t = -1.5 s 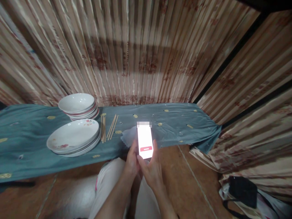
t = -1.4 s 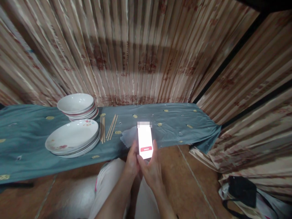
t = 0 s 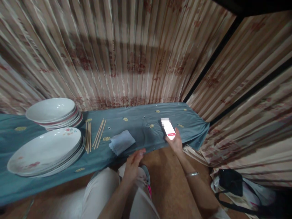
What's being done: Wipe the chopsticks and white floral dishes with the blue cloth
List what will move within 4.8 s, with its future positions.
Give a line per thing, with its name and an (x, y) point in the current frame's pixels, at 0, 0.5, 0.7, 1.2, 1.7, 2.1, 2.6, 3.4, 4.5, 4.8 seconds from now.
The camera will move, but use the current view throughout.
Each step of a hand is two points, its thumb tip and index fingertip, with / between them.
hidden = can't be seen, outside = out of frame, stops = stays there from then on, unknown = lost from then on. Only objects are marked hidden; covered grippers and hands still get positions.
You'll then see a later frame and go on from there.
smartphone: (168, 129) (178, 121) (180, 122) (181, 121) (183, 123) stops
left hand: (144, 152)/(144, 151) (150, 155)/(150, 154) (150, 154)/(151, 155) (148, 151)/(150, 151) (179, 173)/(181, 165) (208, 215)/(209, 215) outside (188, 182)/(184, 182) (170, 170)/(173, 169) (144, 156)/(145, 159)
right hand: (167, 136)/(176, 128) (176, 127)/(184, 121) (178, 126)/(186, 120) (177, 126)/(185, 121) (157, 129)/(160, 125) (153, 132)/(154, 128) stops

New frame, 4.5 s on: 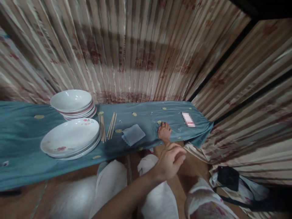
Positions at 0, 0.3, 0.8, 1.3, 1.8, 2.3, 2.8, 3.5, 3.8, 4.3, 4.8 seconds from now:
light blue cloth: (133, 135) (133, 135) (133, 135) (131, 139) (132, 139) (132, 139) (132, 139) (132, 139) (132, 139) (131, 134) (134, 121)
pair of wooden chopsticks: (113, 126) (113, 126) (113, 126) (113, 126) (113, 126) (115, 124) (123, 126) (130, 122) (130, 121) (122, 119) (127, 116)
left hand: (185, 157)/(188, 157) (157, 147)/(158, 149) (135, 140)/(138, 141) (121, 135)/(123, 131) (117, 134)/(117, 127) (114, 135)/(117, 128) (117, 132)/(120, 130) (129, 128)/(129, 127) (129, 128)/(128, 128) (122, 124)/(122, 125) (128, 123)/(127, 123)
right hand: (161, 127)/(162, 123) (161, 127)/(163, 123) (147, 124)/(147, 120) (131, 127)/(129, 124) (126, 126)/(124, 124) (134, 127)/(131, 126) (129, 141)/(131, 137) (130, 118)/(128, 120) (131, 117)/(128, 120) (131, 136)/(127, 137) (137, 117)/(136, 119)

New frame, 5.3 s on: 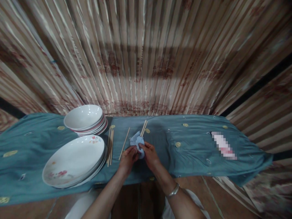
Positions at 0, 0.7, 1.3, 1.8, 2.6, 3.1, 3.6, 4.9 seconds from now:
light blue cloth: (138, 143) (146, 140) (138, 145) (149, 138) (137, 143) stops
pair of wooden chopsticks: (141, 135) (145, 145) (141, 140) (145, 146) (140, 140) stops
left hand: (139, 147)/(138, 149) (142, 152)/(142, 155) (138, 149)/(137, 154) (141, 152)/(142, 155) (138, 149)/(137, 151) (137, 149)/(137, 152) (137, 149)/(136, 152) (137, 151)/(136, 154)
right hand: (138, 144)/(138, 145) (147, 137)/(146, 138) (137, 144)/(136, 145) (150, 135)/(150, 135) (138, 145)/(137, 143) (139, 144)/(139, 143) (139, 144)/(139, 143) (138, 146)/(138, 145)

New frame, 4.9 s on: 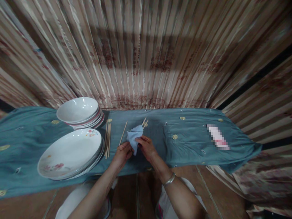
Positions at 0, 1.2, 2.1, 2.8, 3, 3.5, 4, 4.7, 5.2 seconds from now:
light blue cloth: (135, 137) (134, 138) (141, 133) (142, 133) (146, 130) (150, 128) (134, 138) (153, 126) (141, 135)
pair of wooden chopsticks: (138, 134) (138, 134) (139, 137) (143, 133) (144, 135) (142, 140) (139, 131) (144, 140) (142, 133)
left hand: (134, 144)/(133, 147) (134, 144)/(133, 147) (137, 145)/(137, 148) (137, 144)/(137, 146) (138, 145)/(138, 148) (138, 147)/(138, 150) (134, 144)/(131, 149) (139, 148)/(139, 152) (136, 145)/(135, 150)
right hand: (135, 139)/(135, 138) (135, 139)/(134, 139) (142, 133)/(143, 134) (142, 133)/(142, 133) (147, 130)/(147, 129) (151, 127)/(151, 127) (134, 139)/(133, 139) (154, 126)/(154, 125) (142, 135)/(142, 135)

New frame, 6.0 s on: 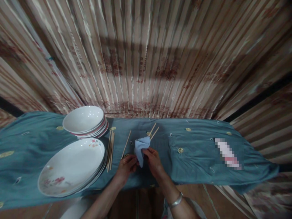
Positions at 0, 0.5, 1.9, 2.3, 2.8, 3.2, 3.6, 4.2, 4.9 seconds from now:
light blue cloth: (141, 148) (159, 139) (154, 144) (140, 154) (149, 145) (145, 149) (140, 153) (141, 157) (135, 181)
pair of wooden chopsticks: (146, 142) (149, 154) (146, 160) (144, 146) (145, 155) (144, 157) (144, 146) (144, 143) (130, 161)
left hand: (140, 157)/(138, 160) (142, 164)/(141, 169) (142, 169)/(140, 174) (139, 166)/(136, 171) (139, 167)/(137, 172) (137, 165)/(136, 171) (139, 164)/(136, 171) (132, 159)/(132, 163) (130, 158)/(132, 156)
right hand: (142, 149)/(141, 149) (161, 139)/(161, 138) (155, 145)/(155, 144) (141, 156)/(140, 155) (151, 146)/(151, 145) unknown

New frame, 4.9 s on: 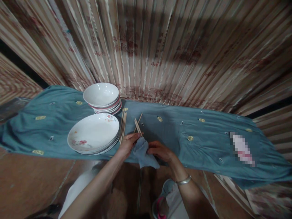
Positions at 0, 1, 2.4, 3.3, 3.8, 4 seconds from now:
light blue cloth: (144, 154) (143, 155) (142, 161) (143, 157) (141, 162) (143, 157)
pair of wooden chopsticks: (141, 137) (144, 147) (141, 142) (142, 143) (140, 140) (143, 145)
right hand: (146, 154)/(144, 153) (145, 153)/(144, 153) (145, 160)/(145, 161) (144, 155)/(144, 156) (145, 161)/(144, 161) (145, 155)/(144, 156)

